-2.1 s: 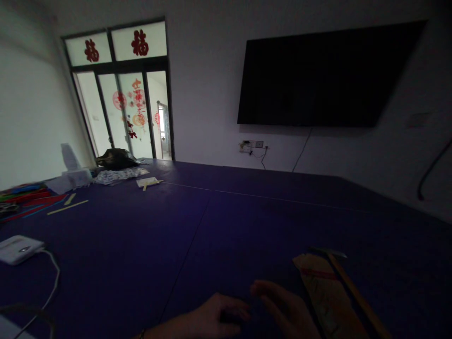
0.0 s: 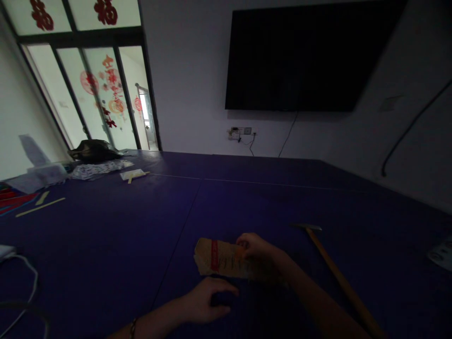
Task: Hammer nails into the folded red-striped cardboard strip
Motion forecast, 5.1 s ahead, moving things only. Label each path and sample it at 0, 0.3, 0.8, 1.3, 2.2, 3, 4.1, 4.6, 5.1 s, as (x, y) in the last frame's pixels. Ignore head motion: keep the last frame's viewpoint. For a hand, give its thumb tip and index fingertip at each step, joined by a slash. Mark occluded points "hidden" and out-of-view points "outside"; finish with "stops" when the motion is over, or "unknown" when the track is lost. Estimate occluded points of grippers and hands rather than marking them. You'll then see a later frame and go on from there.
left hand: (231, 316)/(241, 298) (230, 306)/(238, 300) (219, 274)/(218, 252) (219, 280)/(220, 253) (219, 269)/(221, 245) (219, 247)/(221, 249) (224, 250)/(229, 253) (222, 252)/(228, 256) (227, 256)/(230, 258)
right hand: (247, 259)/(236, 249) (246, 260)/(237, 249) (243, 260)/(238, 248) (274, 263)/(266, 255) (264, 272)/(262, 264) (264, 261)/(261, 266) (267, 257)/(258, 258) (263, 264)/(255, 265) (264, 260)/(257, 260)

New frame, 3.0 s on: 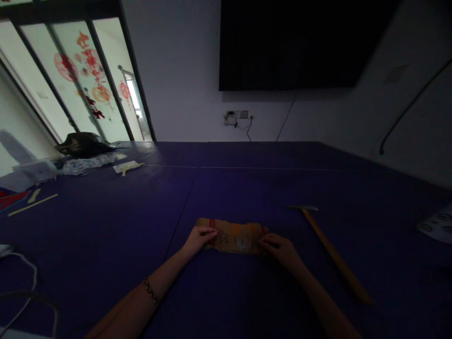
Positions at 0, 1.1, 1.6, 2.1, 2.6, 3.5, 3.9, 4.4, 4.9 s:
left hand: (217, 232)/(219, 234) (222, 235)/(227, 237) (220, 236)/(226, 240) (224, 240)/(228, 242) (226, 244)/(229, 243) (225, 237)/(227, 239) (226, 240)/(229, 240) (228, 236)/(229, 236) (230, 235)/(231, 237)
right hand: (261, 242)/(258, 247) (263, 239)/(255, 239) (260, 246)/(252, 246) (261, 241)/(254, 242) (258, 245)/(251, 245) (257, 241)/(252, 241) (246, 244)/(242, 244) (244, 243)/(240, 240) (245, 239)/(242, 237)

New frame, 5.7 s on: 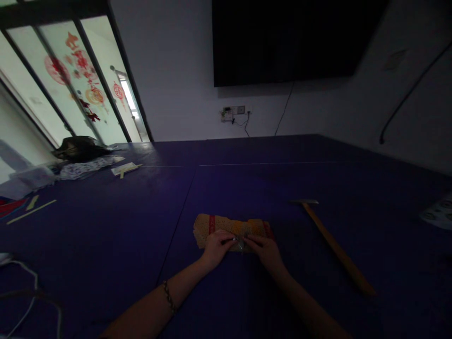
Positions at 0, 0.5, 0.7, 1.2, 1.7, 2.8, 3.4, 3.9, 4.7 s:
bunch of metal nails: (239, 241) (237, 234) (229, 227) (227, 216) (222, 222) (217, 220) (217, 218) (219, 223) (222, 229)
left hand: (237, 241)/(239, 242) (230, 229)/(231, 231) (225, 221)/(225, 223) (220, 217)/(221, 217) (218, 220)/(218, 220) (216, 217)/(217, 216) (216, 216)/(217, 216) (220, 219)/(222, 217) (225, 223)/(227, 226)
right hand: (245, 241)/(242, 237) (244, 238)/(242, 237) (249, 232)/(246, 234) (227, 215)/(228, 222) (224, 219)/(222, 221) (219, 220)/(214, 222) (222, 216)/(216, 216) stops

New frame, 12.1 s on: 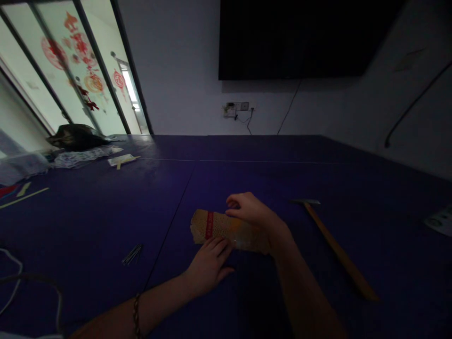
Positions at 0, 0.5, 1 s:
right hand: (228, 216)/(225, 210) (230, 222)/(230, 221) (229, 229)/(227, 222)

